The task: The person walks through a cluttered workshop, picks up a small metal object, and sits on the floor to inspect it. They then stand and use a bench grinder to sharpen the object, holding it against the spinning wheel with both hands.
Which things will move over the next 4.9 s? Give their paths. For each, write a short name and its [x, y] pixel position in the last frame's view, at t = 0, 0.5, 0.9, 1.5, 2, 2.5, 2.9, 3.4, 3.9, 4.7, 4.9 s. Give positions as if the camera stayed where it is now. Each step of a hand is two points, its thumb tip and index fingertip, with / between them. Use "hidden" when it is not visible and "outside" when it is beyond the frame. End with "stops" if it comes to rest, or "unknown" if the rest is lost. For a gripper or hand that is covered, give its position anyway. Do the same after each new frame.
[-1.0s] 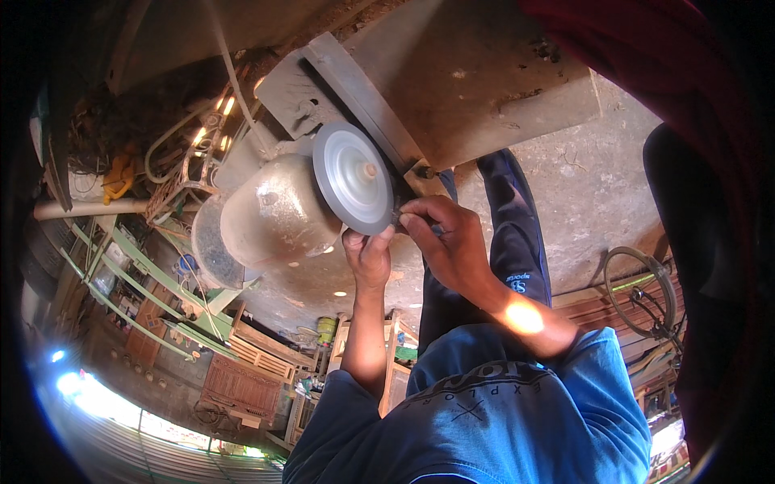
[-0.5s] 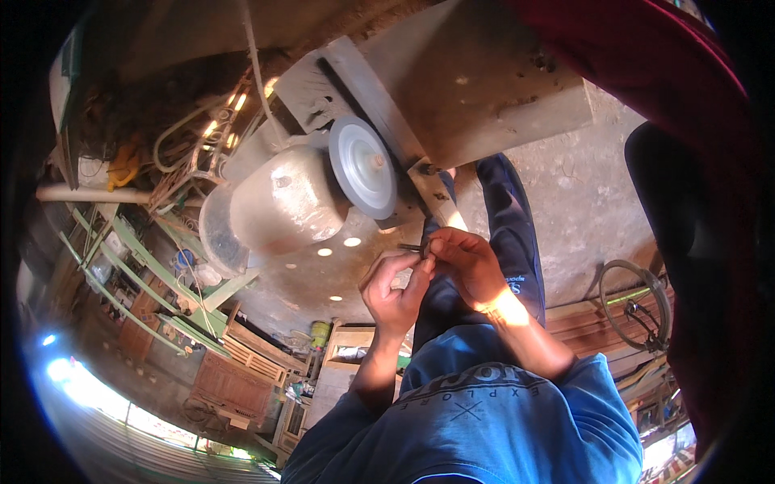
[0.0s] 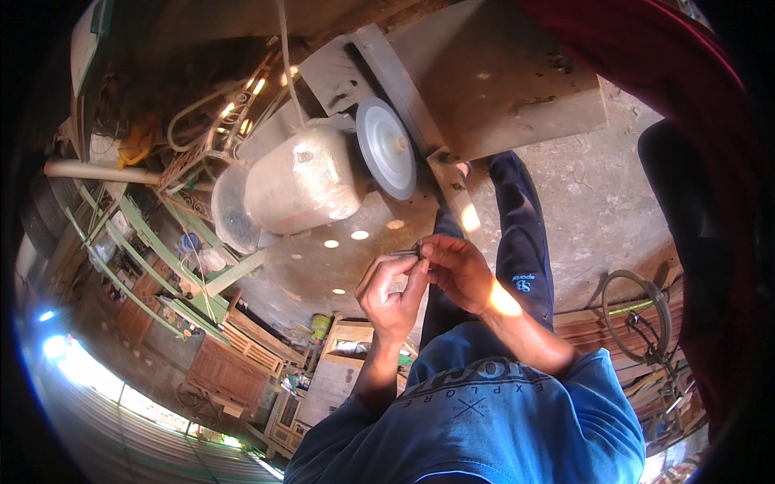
small metal cutter bit: [415, 253] [427, 214] [419, 205] [415, 203] stops
left hand: [421, 262]/[413, 258] [419, 219]/[419, 213] [409, 208]/[411, 204] [404, 205]/[409, 195] stops
right hand: [431, 245]/[419, 249] [443, 210]/[439, 214] [435, 203]/[435, 204] [430, 201]/[429, 201] stops

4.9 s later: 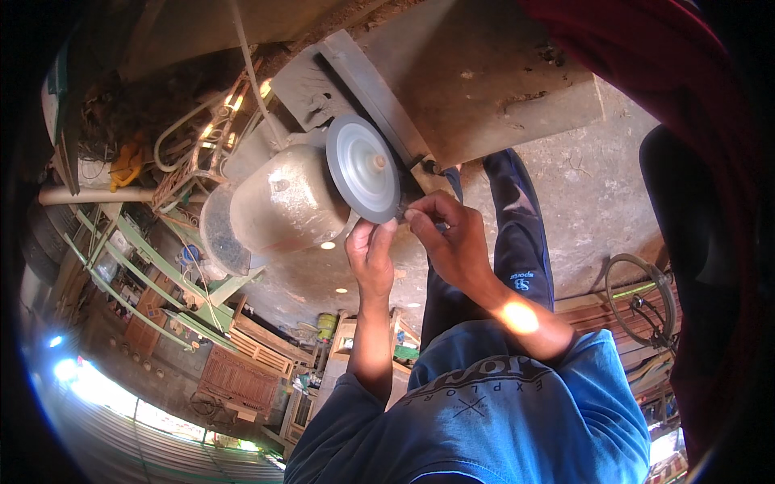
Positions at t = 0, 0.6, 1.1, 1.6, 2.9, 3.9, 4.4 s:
small metal cutter bit: [401, 215] [427, 249] [414, 262] [406, 258] [438, 253] [405, 216] [402, 215]
left hand: [386, 219]/[391, 209] [428, 261]/[420, 255] [418, 273]/[410, 268] [397, 270]/[396, 268] [436, 265]/[427, 258] [393, 222]/[392, 208] [390, 219]/[391, 203]
right hand: [415, 217]/[417, 214] [444, 240]/[434, 244] [425, 252]/[414, 257] [422, 259]/[416, 263] [449, 241]/[444, 247] [418, 216]/[418, 216] [416, 215]/[417, 216]

